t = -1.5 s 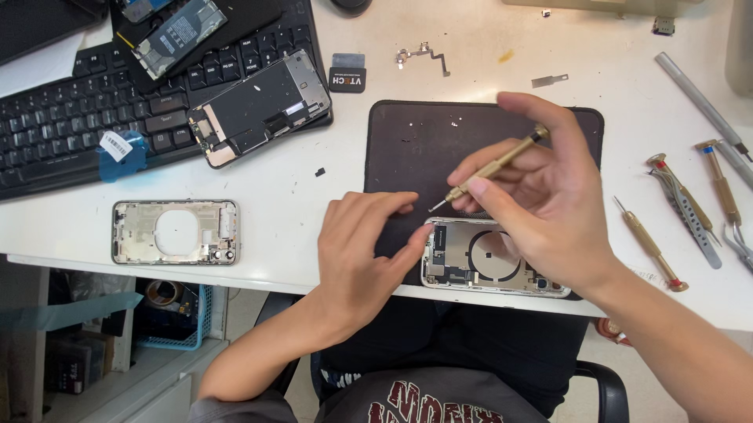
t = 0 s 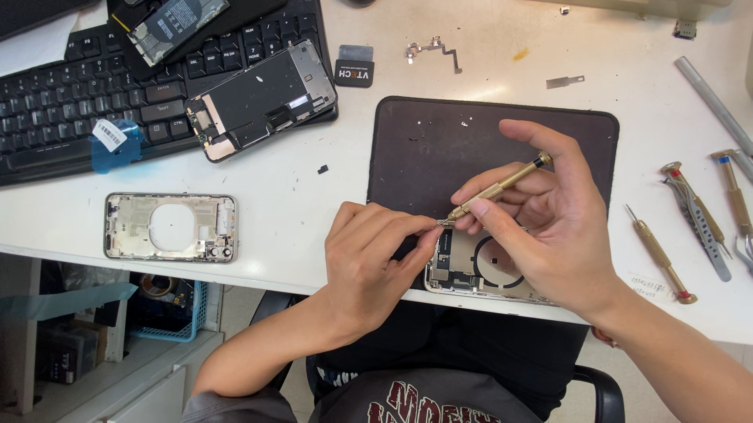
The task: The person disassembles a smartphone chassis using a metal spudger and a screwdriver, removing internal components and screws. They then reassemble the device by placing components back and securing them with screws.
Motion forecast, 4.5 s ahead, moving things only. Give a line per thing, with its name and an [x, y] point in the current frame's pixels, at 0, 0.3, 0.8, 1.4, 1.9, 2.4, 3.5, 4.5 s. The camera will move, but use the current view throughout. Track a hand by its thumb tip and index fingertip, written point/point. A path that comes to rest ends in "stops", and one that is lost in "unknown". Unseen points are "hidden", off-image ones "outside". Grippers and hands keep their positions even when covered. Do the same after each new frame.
white phone chassis with charging coil: [498, 264] [498, 264] [499, 265] [497, 265] [498, 264] [500, 267] [499, 280] [501, 281]
gold screwdriver with black band: [497, 189] [496, 190] [492, 191] [492, 191] [492, 193] [487, 199] [555, 302] [557, 305]
left hand: [439, 231]/[431, 227] [437, 233]/[429, 229] [437, 235]/[428, 230] [436, 233]/[427, 231] [437, 232]/[427, 230] [439, 232]/[429, 223] [511, 320]/[516, 239] [511, 323]/[510, 244]
right hand: [482, 205]/[502, 127] [482, 206]/[502, 128] [478, 206]/[496, 130] [478, 206]/[497, 129] [478, 208]/[498, 131] [474, 215]/[493, 137] [548, 314]/[568, 320] [549, 312]/[562, 315]

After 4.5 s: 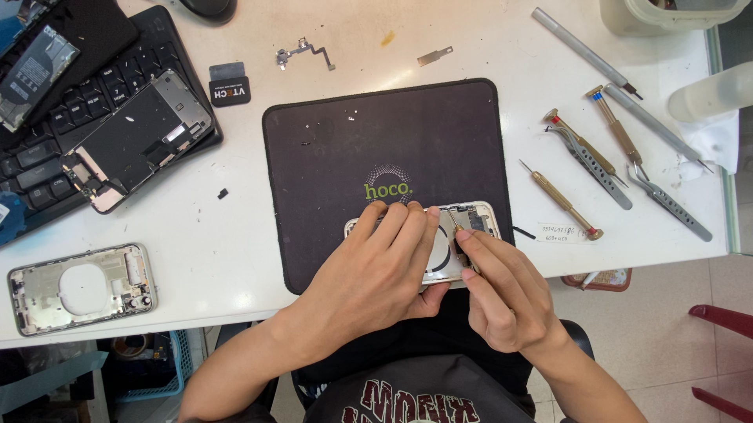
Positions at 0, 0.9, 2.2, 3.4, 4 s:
gold screwdriver with black band: [472, 258] [470, 258] [464, 249] stops
right hand: [469, 267]/[473, 267] [459, 281]/[469, 257] [467, 279]/[456, 244] [468, 273]/[459, 240] [469, 264]/[462, 236]

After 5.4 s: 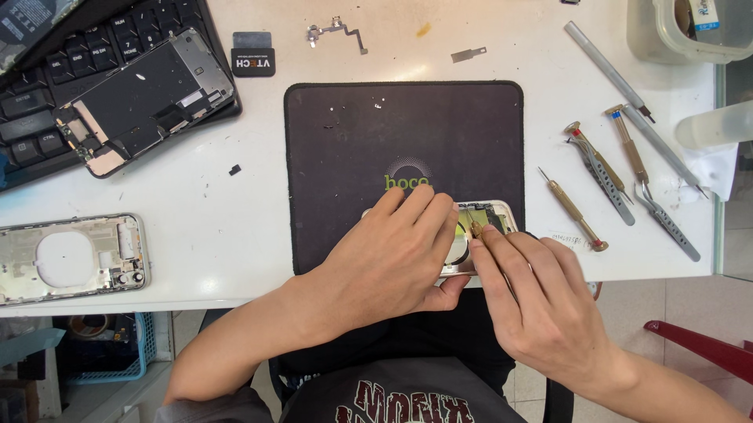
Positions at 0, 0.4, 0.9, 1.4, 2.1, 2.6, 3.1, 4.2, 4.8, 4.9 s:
gold screwdriver with black band: [486, 248] [486, 249] [485, 246] [484, 244] [481, 239] [477, 236] [481, 236] [571, 194] [549, 180] [549, 180]
left hand: [458, 280]/[425, 232] [456, 279]/[429, 233] [458, 278]/[427, 229] [455, 278]/[426, 232] [458, 276]/[422, 228] [454, 270]/[432, 219] [455, 266]/[430, 211] [461, 266]/[446, 203] stops
right hand: [488, 269]/[482, 237] [482, 272]/[474, 237] [487, 272]/[478, 237] [485, 265]/[482, 234] [492, 265]/[484, 232] [476, 265]/[467, 230] [488, 253]/[506, 238] [578, 183]/[611, 158] [554, 168]/[580, 140] [553, 167]/[581, 139]

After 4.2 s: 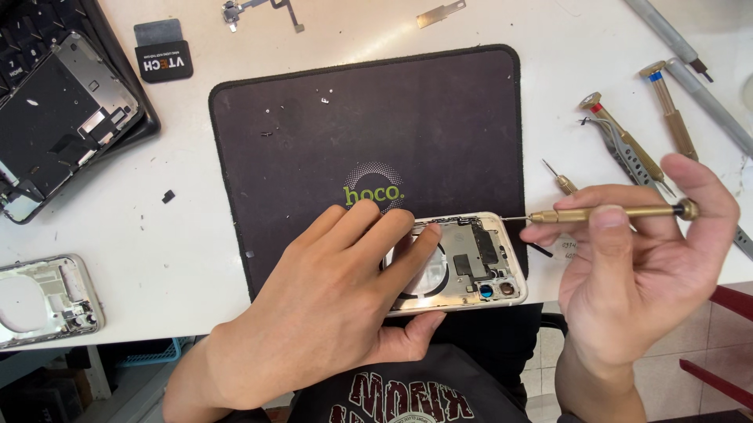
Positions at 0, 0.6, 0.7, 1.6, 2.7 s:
gold screwdriver with black band: [600, 215] [570, 194] [570, 194] [574, 195] [478, 273]
left hand: [440, 320]/[425, 234] [436, 322]/[425, 237] [438, 324]/[426, 235] [433, 320]/[416, 227] [450, 315]/[409, 234]
right hand: [611, 202]/[665, 164] [576, 179]/[619, 136] [575, 178]/[621, 134] [581, 184]/[635, 138] [478, 293]/[503, 290]

